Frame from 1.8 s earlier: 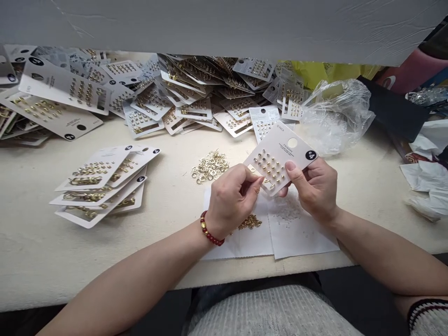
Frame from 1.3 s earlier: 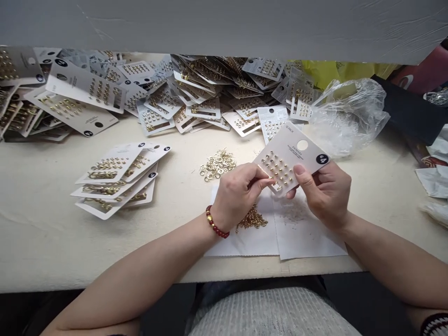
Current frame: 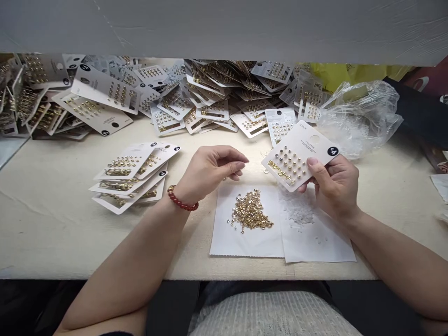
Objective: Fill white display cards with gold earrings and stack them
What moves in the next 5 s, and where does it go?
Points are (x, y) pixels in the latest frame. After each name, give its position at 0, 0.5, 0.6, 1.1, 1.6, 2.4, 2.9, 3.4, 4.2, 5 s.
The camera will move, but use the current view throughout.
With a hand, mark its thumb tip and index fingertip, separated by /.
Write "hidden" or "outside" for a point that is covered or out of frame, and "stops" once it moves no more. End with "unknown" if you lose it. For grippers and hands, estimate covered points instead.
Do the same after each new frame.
white display card with gold earrings: (300, 156) (298, 157) (299, 156) (301, 155) (309, 146) (308, 149) (306, 150) (304, 152) (301, 154) (292, 162)
small gold hoop earring: hidden hidden hidden hidden hidden hidden (243, 167) (251, 163) (251, 161) (275, 180)
left hand: (245, 165)/(248, 164) (246, 167)/(253, 155) (246, 166)/(254, 159) (244, 161)/(244, 165) (263, 172)/(265, 176) (235, 165)/(235, 169) (241, 166)/(248, 161) (249, 163)/(252, 159) (246, 160)/(253, 161) (275, 180)/(272, 180)
right hand: (308, 159)/(307, 165) (308, 158)/(307, 165) (307, 158)/(306, 165) (310, 158)/(308, 163) (318, 147)/(318, 153) (317, 151)/(316, 156) (316, 151)/(314, 155) (314, 153)/(312, 159) (312, 154)/(309, 156) (298, 165)/(298, 168)

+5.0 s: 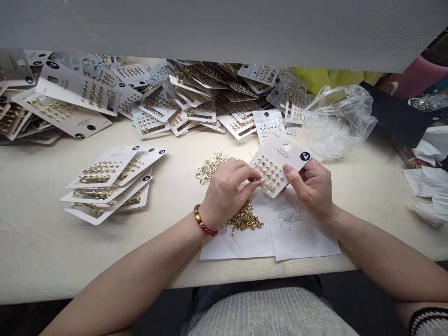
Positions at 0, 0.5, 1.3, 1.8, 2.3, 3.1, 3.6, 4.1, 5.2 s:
white display card with gold earrings: (279, 163) (244, 161) (226, 149) (227, 152) (228, 153) (228, 153) (237, 158) (251, 164) (255, 165)
left hand: (263, 181)/(261, 181) (262, 177)/(261, 167) (253, 174)/(246, 166) (254, 176)/(249, 169) (254, 179)/(249, 172) (254, 176)/(248, 170) (259, 183)/(257, 172) (268, 186)/(266, 183) (265, 186)/(260, 187)
right hand: (284, 166)/(285, 169) (292, 180)/(286, 162) (252, 203)/(255, 208) (256, 197)/(258, 202) (259, 194)/(261, 198) (257, 190)/(261, 194) (278, 173)/(275, 176) (270, 178)/(269, 179) (263, 177)/(264, 180)

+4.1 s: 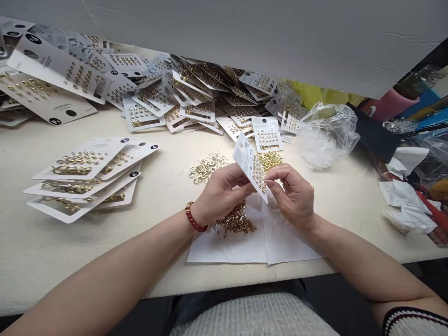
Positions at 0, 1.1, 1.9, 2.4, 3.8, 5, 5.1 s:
left hand: (266, 188)/(264, 185) (261, 189)/(256, 190) (262, 188)/(258, 190) (258, 185)/(260, 192) (252, 170)/(246, 174) (257, 185)/(259, 189) (257, 186)/(258, 191)
right hand: (268, 181)/(266, 182) (261, 180)/(261, 183) (264, 181)/(269, 177) (265, 182)/(269, 178) (272, 190)/(273, 194) (270, 178)/(273, 175) (269, 178)/(274, 175)

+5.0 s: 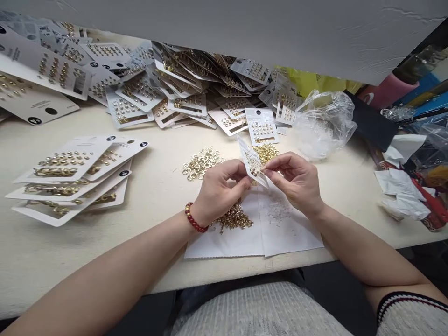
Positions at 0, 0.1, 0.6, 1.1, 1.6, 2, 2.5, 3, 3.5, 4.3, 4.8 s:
left hand: (252, 180)/(253, 184) (251, 181)/(253, 186) (252, 180)/(254, 185) (253, 180)/(254, 184) (251, 181)/(252, 186) (252, 181)/(251, 186) (252, 180)/(247, 187) (248, 180)/(246, 189) (254, 182)/(251, 187) stops
right hand: (264, 172)/(267, 168) (264, 172)/(268, 168) (262, 173)/(268, 169) (262, 173)/(267, 169) (261, 172)/(266, 168) (262, 173)/(266, 170) (260, 173)/(266, 171) (262, 177)/(261, 175) (263, 175)/(262, 174) stops

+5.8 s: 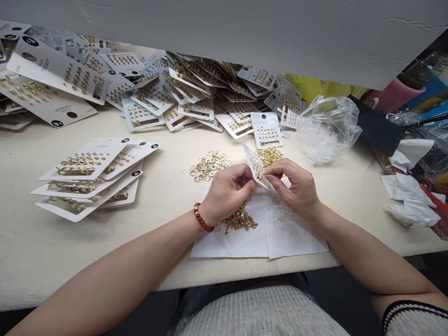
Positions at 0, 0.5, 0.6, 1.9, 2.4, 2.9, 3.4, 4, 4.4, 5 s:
white display card with gold earrings: (255, 165) (255, 165) (255, 163) (268, 157) (276, 154) (285, 145) (283, 147) (284, 147) (281, 149) (277, 153)
left hand: (256, 184)/(255, 189) (255, 184)/(253, 190) (256, 183)/(252, 190) (256, 174)/(257, 176) (252, 168)/(250, 170) (239, 161)/(240, 164) (255, 179)/(254, 187) (253, 171)/(255, 170) (215, 144)/(214, 150) (227, 170)/(224, 173)
right hand: (268, 176)/(265, 178) (266, 178)/(262, 183) (267, 177)/(265, 181) (273, 172)/(285, 186) (286, 161)/(287, 169) (297, 151)/(298, 159) (293, 156)/(296, 163) (293, 154)/(294, 161) (289, 157)/(291, 163) (284, 161)/(287, 166)

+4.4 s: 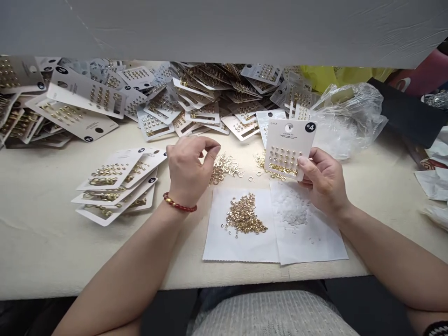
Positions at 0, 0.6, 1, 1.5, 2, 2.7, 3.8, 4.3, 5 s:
white display card with gold earrings: (289, 149) (284, 154) (284, 153) (275, 159) (278, 156) (280, 154) (269, 161) (272, 159) (236, 169)
small gold hoop earring: hidden hidden (247, 172) (260, 174) (258, 175) (256, 175) (260, 175) (262, 174) hidden
left hand: (220, 148)/(220, 154) (235, 172)/(232, 176) (245, 170)/(247, 174) (261, 175)/(258, 178) (238, 167)/(244, 170) (253, 173)/(254, 175) (260, 177)/(259, 179) (261, 176)/(263, 176) (252, 171)/(258, 173)
right hand: (297, 158)/(300, 164) (293, 162)/(296, 167) (293, 159)/(292, 161) (280, 172)/(279, 168) (285, 170)/(286, 169) (288, 166)/(289, 166) (276, 178)/(277, 177) (276, 179)/(278, 176) (289, 173)/(284, 173)

